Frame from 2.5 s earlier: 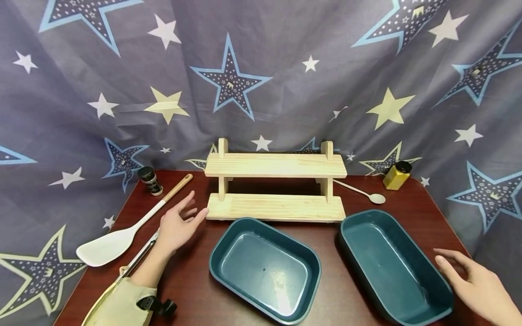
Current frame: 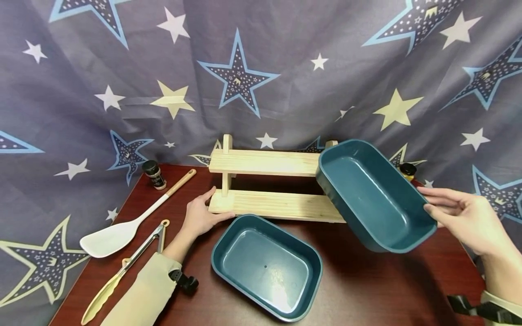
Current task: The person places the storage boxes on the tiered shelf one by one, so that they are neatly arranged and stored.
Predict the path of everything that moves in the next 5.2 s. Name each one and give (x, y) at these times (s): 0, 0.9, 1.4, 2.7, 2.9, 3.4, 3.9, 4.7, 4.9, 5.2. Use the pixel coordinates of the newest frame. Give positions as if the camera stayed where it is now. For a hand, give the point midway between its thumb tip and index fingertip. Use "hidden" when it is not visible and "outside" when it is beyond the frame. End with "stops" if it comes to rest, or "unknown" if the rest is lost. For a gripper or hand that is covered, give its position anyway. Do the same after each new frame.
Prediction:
teal plastic storage box: (376, 197) (330, 163) (304, 160) (284, 165) (282, 165) (282, 163) stops
right hand: (413, 196) (367, 159) (340, 152) (317, 152) (314, 151) (314, 145) (322, 148) (321, 154) stops

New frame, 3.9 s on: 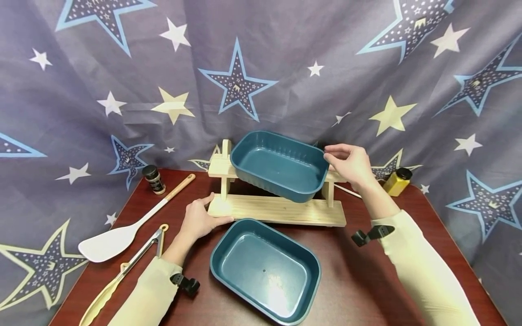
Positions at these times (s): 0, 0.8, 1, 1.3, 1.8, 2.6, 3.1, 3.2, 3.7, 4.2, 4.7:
right hand: (319, 152) (318, 158) (317, 154) (315, 156) (312, 165) (312, 162) (310, 166) (311, 166) (313, 165) (310, 164) (308, 163)

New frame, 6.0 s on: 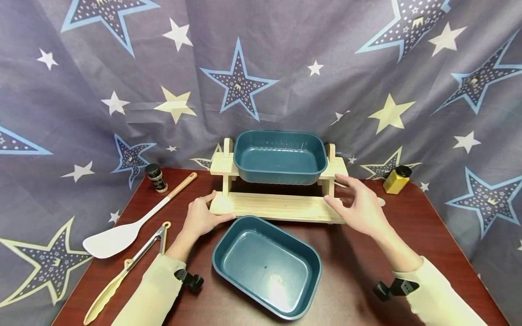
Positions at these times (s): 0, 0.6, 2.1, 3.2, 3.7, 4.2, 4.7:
teal plastic storage box: (267, 267) (267, 267) (267, 268) (282, 248) (281, 237) (280, 227) (280, 219)
right hand: (325, 186) (317, 222) (303, 252) (320, 231) (319, 221) (316, 214) (314, 206)

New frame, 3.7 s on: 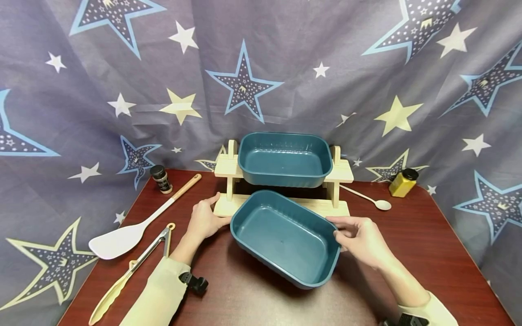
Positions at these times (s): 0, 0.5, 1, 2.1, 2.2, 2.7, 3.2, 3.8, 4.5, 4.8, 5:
teal plastic storage box: (285, 240) (284, 230) (284, 222) (282, 212) stops
right hand: (324, 224) (321, 216) (319, 208) (316, 197) stops

